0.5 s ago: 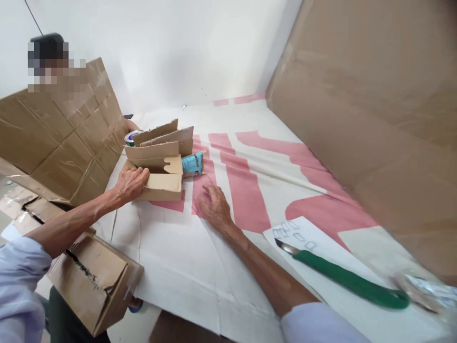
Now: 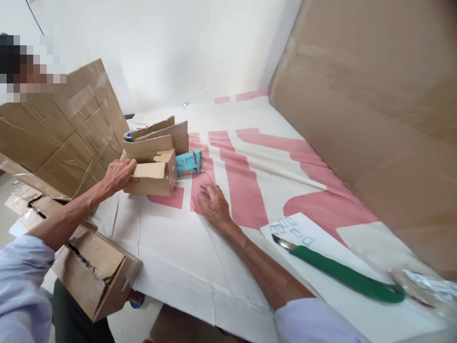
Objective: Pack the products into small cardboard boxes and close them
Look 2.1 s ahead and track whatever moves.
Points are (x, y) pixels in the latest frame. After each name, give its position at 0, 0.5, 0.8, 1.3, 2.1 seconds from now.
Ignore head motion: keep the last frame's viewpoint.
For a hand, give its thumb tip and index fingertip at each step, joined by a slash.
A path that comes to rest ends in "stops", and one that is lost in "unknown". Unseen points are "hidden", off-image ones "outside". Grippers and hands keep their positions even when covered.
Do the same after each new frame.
open cardboard box with notched flaps: (150, 170) (150, 174) (151, 173) (151, 174) (140, 147)
left hand: (136, 178)/(133, 172) (135, 179)/(137, 178) (137, 179)/(139, 179) (138, 186)/(140, 182) (137, 157)/(138, 148)

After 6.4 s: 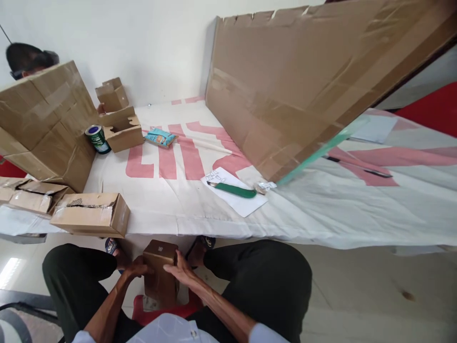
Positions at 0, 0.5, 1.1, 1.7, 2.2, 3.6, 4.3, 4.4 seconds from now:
taped small cardboard box: (160, 272) (167, 270) (179, 227) (177, 216) (178, 221) (178, 226) stops
small white sticker label: (160, 249) (150, 263) (145, 223) (163, 217) (179, 225) (181, 230) stops
left hand: (156, 274)/(153, 267) (150, 293)/(149, 279) (160, 243)/(158, 233) (164, 247)/(146, 193) (175, 246)/(154, 197) (175, 250)/(152, 202) stops
right hand: (166, 266)/(170, 250) (175, 310)/(175, 271) (173, 258)/(165, 235) (208, 242)/(204, 223) (182, 219)/(171, 214) (183, 218)/(183, 226) (185, 222)/(185, 232) (184, 221)/(184, 232)

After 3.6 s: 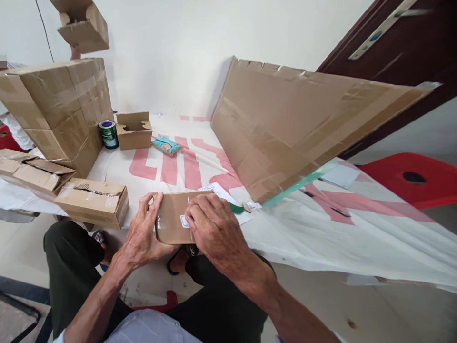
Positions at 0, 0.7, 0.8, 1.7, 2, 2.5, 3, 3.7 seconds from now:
taped small cardboard box: (182, 217) (183, 218) (183, 218) (182, 220) (182, 220) (172, 210) (159, 200) (161, 198)
small white sticker label: (185, 221) (186, 222) (186, 222) (186, 223) (186, 224) (187, 224) (261, 200) hidden
left hand: (174, 240)/(164, 192) (176, 240)/(166, 192) (176, 240)/(166, 192) (175, 247)/(164, 195) (172, 248)/(164, 197) (161, 237)/(149, 189) (149, 224)/(124, 184) (148, 220)/(140, 213)
right hand: (189, 210)/(186, 218) (191, 213)/(188, 223) (191, 212)/(187, 222) (187, 211)/(187, 223) (188, 213)/(186, 223) (199, 217)/(194, 224) (257, 199)/(256, 203) (228, 200)/(224, 203)

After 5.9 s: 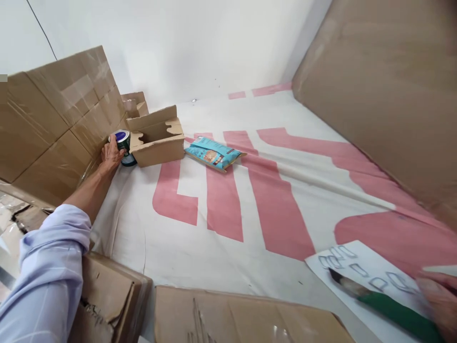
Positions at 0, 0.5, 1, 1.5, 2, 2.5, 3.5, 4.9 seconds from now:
open cardboard box with notched flaps: (156, 140) (156, 140) (156, 140) (135, 131) (143, 121) stops
teal snack packet: (213, 153) (213, 153) (216, 146) (185, 109) stops
green can with blue lid: (124, 148) (138, 126) (138, 126) hidden hidden hidden hidden hidden
taped small cardboard box: (246, 319) (246, 319) (246, 319) (246, 319) (246, 319) (245, 321) outside outside
left hand: (126, 151)/(119, 139) (143, 149)/(143, 149) (222, 162)/(239, 150) (166, 157)/(162, 152) (177, 168)/(176, 152) (185, 337)/(195, 276) outside/(186, 328) outside

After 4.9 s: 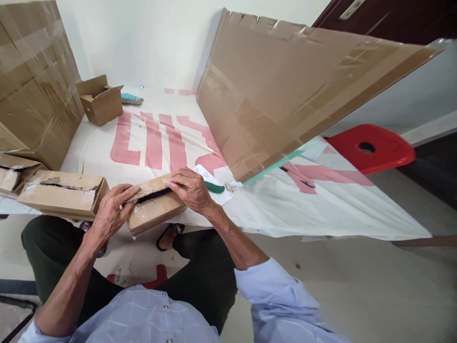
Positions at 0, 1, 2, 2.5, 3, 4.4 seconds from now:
taped small cardboard box: (157, 203) (157, 207) (137, 199) stops
crumpled wad of tape and labels: (233, 186) (233, 186) (233, 186) (233, 186) (243, 172) (170, 321)
left hand: (133, 198)/(141, 190) (129, 195)/(139, 191) (126, 173)/(131, 150) unknown
right hand: (166, 181)/(166, 189) (185, 196)/(185, 190) (242, 191)/(231, 197) (247, 193)/(236, 198) (253, 194)/(240, 198) outside

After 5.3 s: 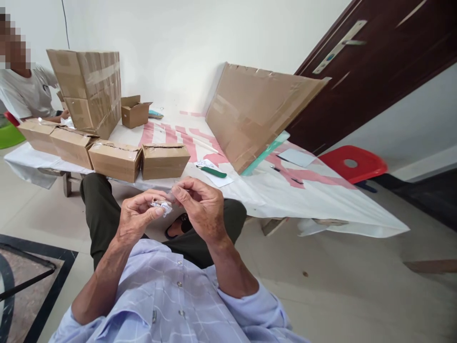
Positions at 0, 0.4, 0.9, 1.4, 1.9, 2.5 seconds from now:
crumpled wad of tape and labels: (163, 205) (158, 199) (155, 193) (156, 190) (146, 190) (157, 196)
left hand: (167, 210)/(166, 205) (163, 200)/(159, 198) (159, 192)/(156, 191) (166, 193)/(159, 188) (153, 187)/(149, 187) (166, 197)/(164, 188)
right hand: (171, 186)/(174, 197) (170, 190)/(168, 201) (163, 199)/(155, 199) (157, 204)/(149, 194) (160, 210)/(156, 197) (168, 194)/(157, 196)

